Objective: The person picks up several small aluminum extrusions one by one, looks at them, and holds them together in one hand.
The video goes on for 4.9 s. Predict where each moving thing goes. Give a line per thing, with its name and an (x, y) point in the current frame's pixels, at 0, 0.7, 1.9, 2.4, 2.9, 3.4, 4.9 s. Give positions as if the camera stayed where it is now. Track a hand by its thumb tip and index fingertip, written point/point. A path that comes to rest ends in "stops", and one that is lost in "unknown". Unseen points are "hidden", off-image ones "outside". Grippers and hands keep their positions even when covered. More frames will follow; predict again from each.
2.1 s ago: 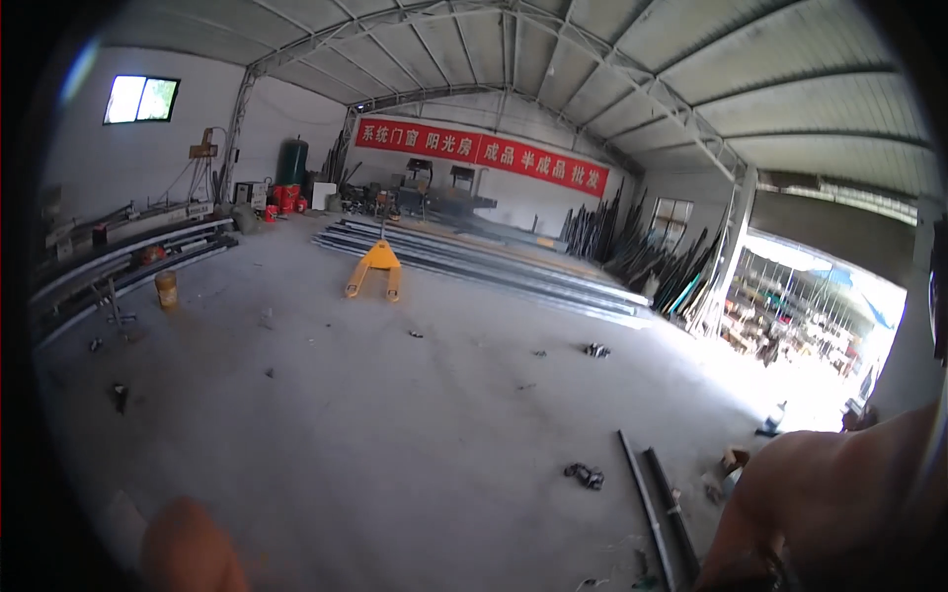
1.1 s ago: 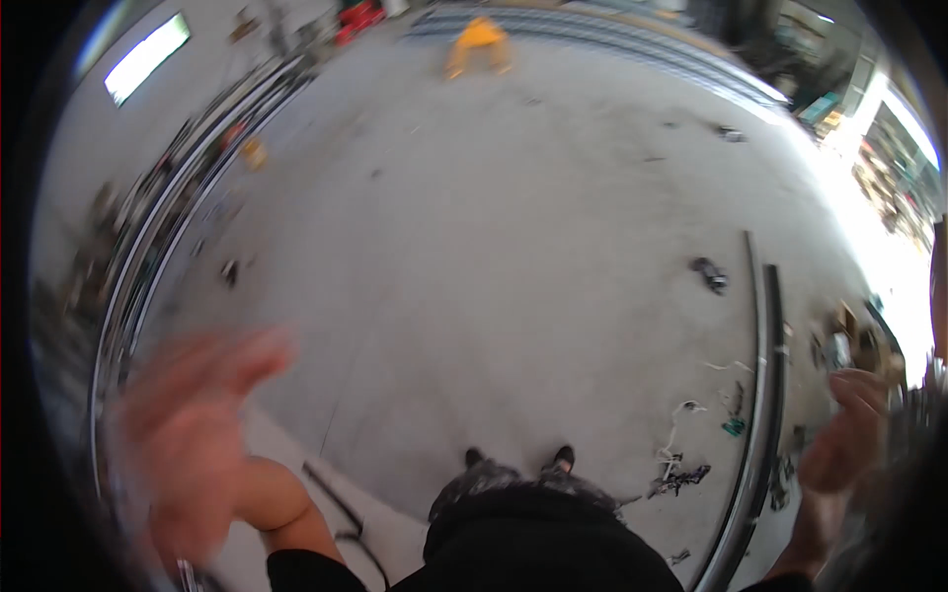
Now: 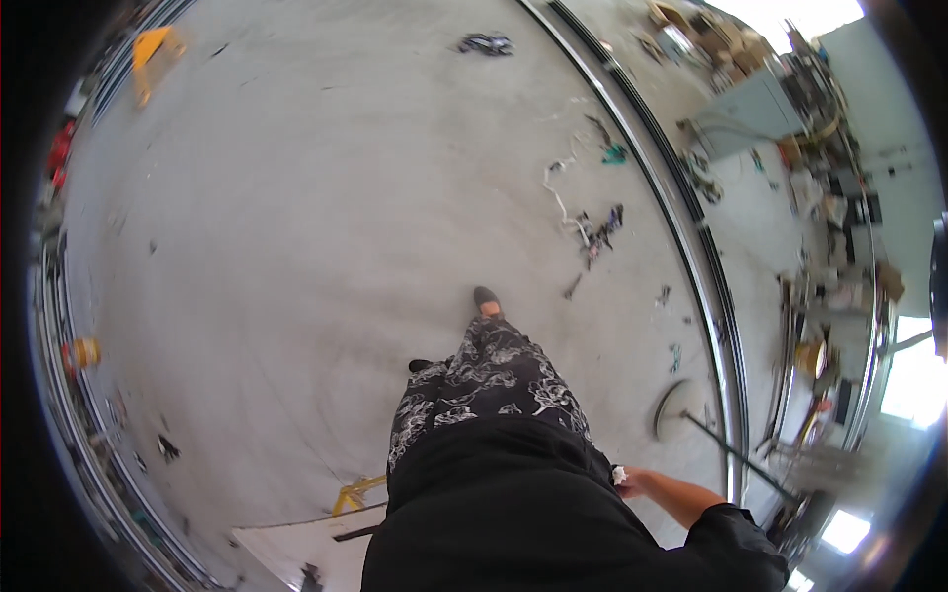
left hand: (373, 520)/(386, 529) (341, 477)/(349, 494) (352, 481)/(356, 504) (337, 505)/(340, 529) (294, 455)/(313, 481) (484, 386)/(489, 394) (513, 388)/(507, 383)
right hand: (596, 480)/(589, 481) (583, 454)/(571, 462) (609, 396)/(600, 406) (588, 411)/(586, 427) (575, 413)/(562, 433) (532, 367)/(523, 388) (547, 420)/(545, 404)

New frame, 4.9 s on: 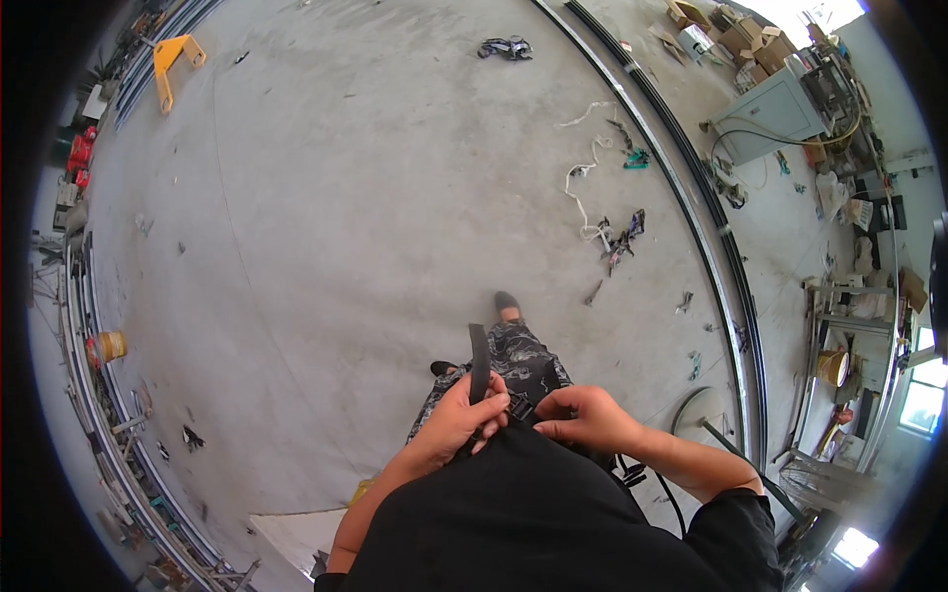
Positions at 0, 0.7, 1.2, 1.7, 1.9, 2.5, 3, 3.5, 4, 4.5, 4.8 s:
left hand: (507, 398)/(503, 393) (530, 402)/(526, 400) (547, 419)/(538, 425) (537, 419)/(531, 424) (533, 419)/(529, 421) (521, 415)/(515, 418) (516, 415)/(509, 428) (519, 425)/(520, 426) (521, 417)/(518, 417) (520, 407)/(516, 411) (514, 412)/(514, 409)
right hand: (540, 430)/(541, 414) (563, 413)/(562, 415) (560, 411)/(559, 414) (561, 412)/(564, 411) (571, 429)/(578, 423) (567, 422)/(561, 400) (578, 454)/(580, 447) (610, 477)/(605, 475) (525, 423)/(550, 403) (518, 409)/(539, 393) (535, 433)/(553, 408)

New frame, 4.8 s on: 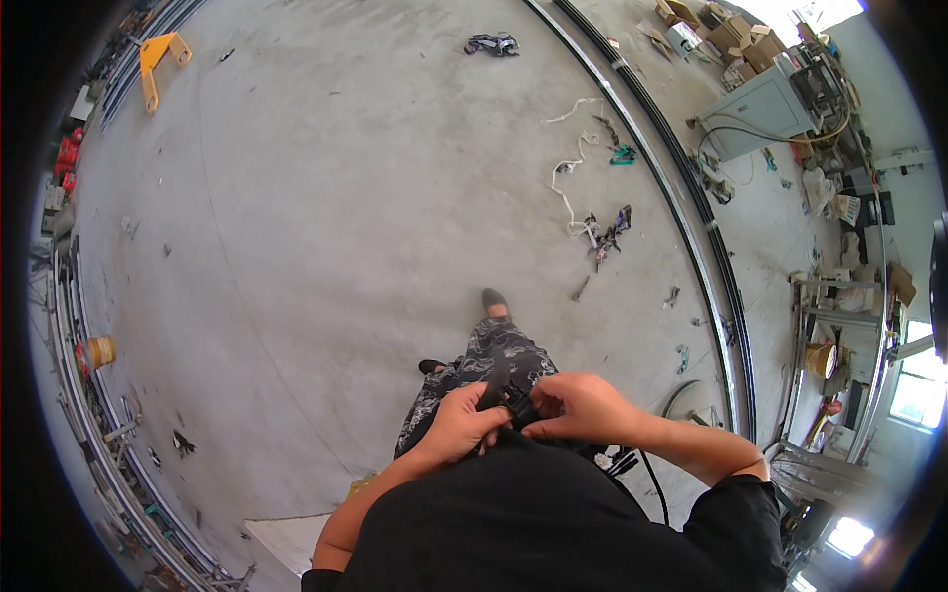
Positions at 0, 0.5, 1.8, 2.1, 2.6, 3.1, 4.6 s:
left hand: (509, 412)/(508, 410) (507, 416)/(511, 407) (560, 423)/(553, 425) (563, 411)/(555, 420) (558, 412)/(552, 422) (541, 406)/(534, 418) (529, 412)/(534, 411)
right hand: (531, 433)/(547, 407) (526, 423)/(537, 423) (565, 382)/(563, 385) (564, 380)/(563, 381) (563, 393)/(561, 392) (577, 443)/(577, 425) (545, 411)/(548, 397)

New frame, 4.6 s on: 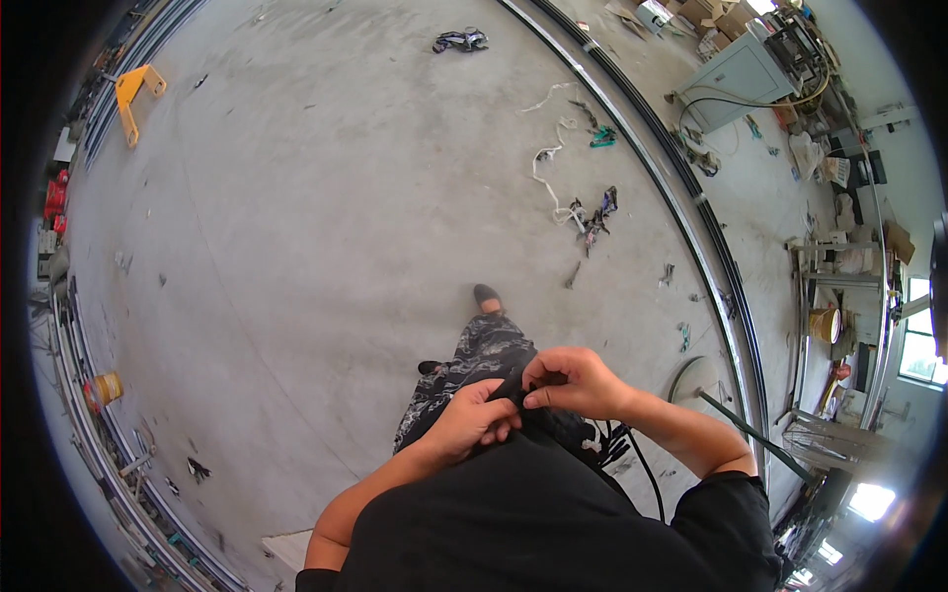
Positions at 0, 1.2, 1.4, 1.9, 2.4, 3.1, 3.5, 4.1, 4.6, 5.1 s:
left hand: (515, 405)/(519, 404) (520, 412)/(529, 411) (519, 416)/(527, 417) (519, 397)/(528, 398) (533, 396)/(524, 401) (532, 398)/(521, 413) (545, 399)/(538, 418) (511, 388)/(499, 405) (443, 328)/(453, 362) (411, 295)/(430, 320)
right hand: (530, 403)/(532, 388) (547, 427)/(551, 423) (546, 424)/(544, 419) (542, 422)/(541, 418) (545, 425)/(544, 424) (542, 420)/(549, 427) (547, 422)/(558, 430) (577, 426)/(566, 415) (517, 441)/(505, 418) (466, 426)/(456, 423)

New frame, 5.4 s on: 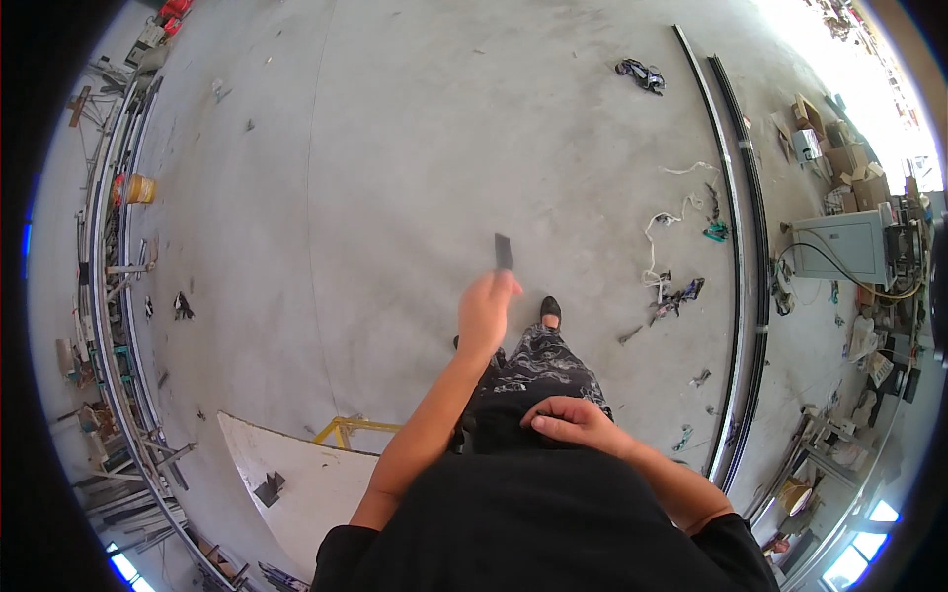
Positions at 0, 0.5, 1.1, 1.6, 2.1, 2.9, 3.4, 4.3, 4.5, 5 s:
left hand: (511, 275)/(516, 295) (564, 250)/(564, 267) (621, 380)/(635, 342) (615, 384)/(609, 373) (601, 295)/(620, 292) (689, 296)/(698, 290) (742, 375)/(753, 379) (806, 337)/(804, 344) (826, 321)/(822, 323) (848, 317)/(842, 317)
right hand: (536, 428)/(523, 417) (506, 422)/(499, 415) (597, 412)/(587, 413) (652, 329)/(617, 348) (714, 309)/(694, 295) (696, 343)/(684, 320) (735, 397)/(732, 374) (813, 342)/(799, 338) (838, 363)/(837, 365) (906, 446)/(912, 430)

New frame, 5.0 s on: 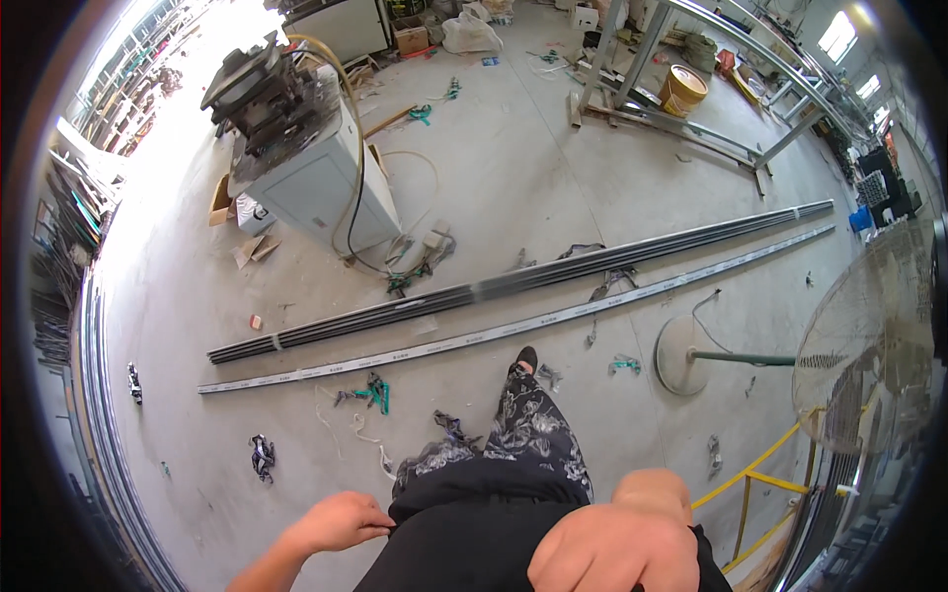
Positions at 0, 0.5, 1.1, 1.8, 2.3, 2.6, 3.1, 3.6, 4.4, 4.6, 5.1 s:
bundle of short aluminum extrusions: hidden (257, 52) (257, 52) (257, 52) (257, 52) (257, 52) (255, 70) (348, 45) (394, 65) (402, 67) (401, 66)
left hand: (385, 533)/(391, 527) (450, 399)/(454, 395) (424, 138)/(427, 142) (430, 52)/(424, 60) (359, 34)/(359, 42) (368, 35)/(368, 45) (377, 41)/(377, 49) (375, 42)/(360, 64) (387, 67)/(385, 76) (398, 72)/(397, 81) (398, 63)/(389, 77)
right hand: outside (799, 107)/(765, 87) outside (388, 10)/(387, 17) (346, 38)/(347, 41) (285, 34)/(276, 35) (265, 63)/(251, 67) (372, 26)/(360, 40) (399, 43)/(395, 50) (403, 45)/(398, 53) (407, 49)/(400, 55)

